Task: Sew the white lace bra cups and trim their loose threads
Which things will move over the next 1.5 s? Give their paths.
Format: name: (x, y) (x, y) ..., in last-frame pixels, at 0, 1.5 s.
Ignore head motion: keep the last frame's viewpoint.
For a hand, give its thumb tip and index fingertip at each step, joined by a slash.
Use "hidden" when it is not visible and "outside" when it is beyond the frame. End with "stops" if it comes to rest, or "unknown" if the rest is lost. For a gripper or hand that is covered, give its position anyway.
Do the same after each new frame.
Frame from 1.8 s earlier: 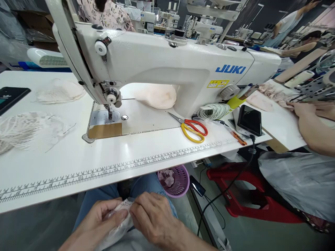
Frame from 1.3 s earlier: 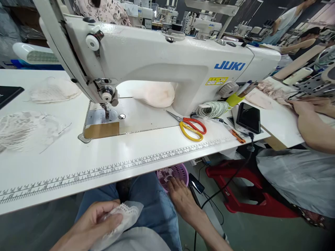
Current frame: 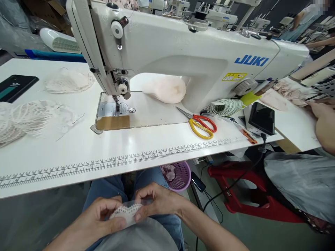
white lace bra cup: (126, 213) (112, 243)
left hand: (129, 217)/(126, 226) outside
right hand: (138, 231)/(137, 214) (161, 236)/(147, 212)

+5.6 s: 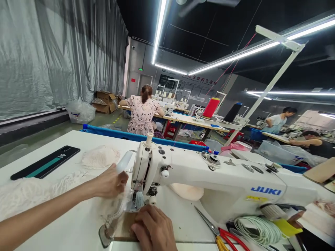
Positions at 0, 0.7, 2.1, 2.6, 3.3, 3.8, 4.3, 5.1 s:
white lace bra cup: (119, 208) outside hidden hidden hidden hidden hidden hidden
white lace bra cup: (64, 183) (64, 183) (96, 211) (91, 243) hidden hidden hidden hidden

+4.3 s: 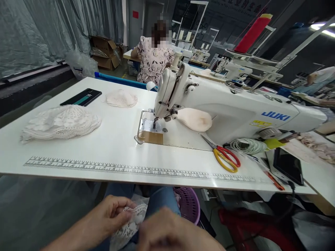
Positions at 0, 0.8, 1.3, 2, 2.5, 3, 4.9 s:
white lace bra cup: (129, 224) (132, 226) (133, 224) (133, 229) (131, 231) (132, 223) (140, 234)
left hand: (141, 209)/(139, 218) (138, 218)/(128, 228) (128, 225)/(130, 235) (125, 227)/(120, 243) (131, 234)/(120, 245) (124, 219)/(104, 232) (123, 225)/(104, 238)

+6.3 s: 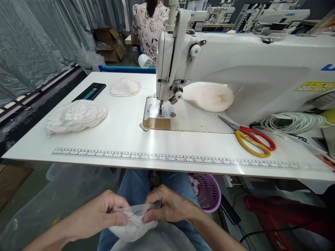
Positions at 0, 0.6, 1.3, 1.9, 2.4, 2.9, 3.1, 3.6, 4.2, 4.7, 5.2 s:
white lace bra cup: (133, 223) (134, 220) (131, 220) (134, 220) (126, 209) (122, 184) (127, 210) (127, 211) (134, 211) (134, 218) (135, 220)
left hand: (131, 218)/(126, 227) (132, 228)/(129, 229) (134, 219)/(125, 227) (133, 217)/(127, 228) (134, 196)/(129, 207) (116, 181)/(114, 179) (119, 196)/(117, 173) (127, 207)/(121, 213) (125, 216)/(127, 222) (130, 213)/(130, 227) (129, 218)/(124, 232)
right hand: (142, 225)/(144, 220) (143, 224)/(143, 222) (140, 224)/(144, 218) (146, 222)/(147, 219) (140, 202)/(138, 187) (121, 192)/(115, 196) (128, 194)/(130, 196) (129, 211)/(134, 207) (133, 212)/(140, 206) (136, 219)/(136, 209) (139, 212)/(142, 207)

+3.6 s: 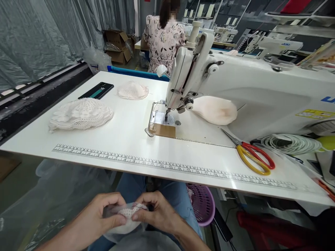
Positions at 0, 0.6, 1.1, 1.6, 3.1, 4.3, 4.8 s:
white lace bra cup: (126, 219) (134, 220) (133, 227) (133, 230) (133, 227) (132, 227) (124, 222)
left hand: (126, 215)/(119, 221) (123, 225)/(125, 231) (130, 222)/(128, 237) (127, 227)/(120, 242) (124, 237)/(125, 237) (128, 230)/(123, 238) (116, 226)/(113, 231)
right hand: (130, 220)/(133, 215) (134, 222)/(139, 215) (136, 229)/(135, 217) (140, 222)/(141, 216) (139, 224)/(139, 219) (141, 232)/(138, 215) (127, 231)/(129, 217)

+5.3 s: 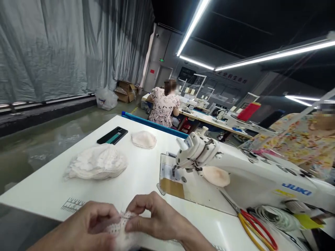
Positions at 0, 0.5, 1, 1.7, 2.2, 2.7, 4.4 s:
white lace bra cup: (119, 230) outside outside outside outside outside outside
red and yellow scissors: (250, 223) (250, 223) (250, 223) (250, 223) (250, 223) (250, 223) (238, 220)
right hand: (119, 243)/(122, 224) outside outside outside outside outside (242, 227)/(237, 218)

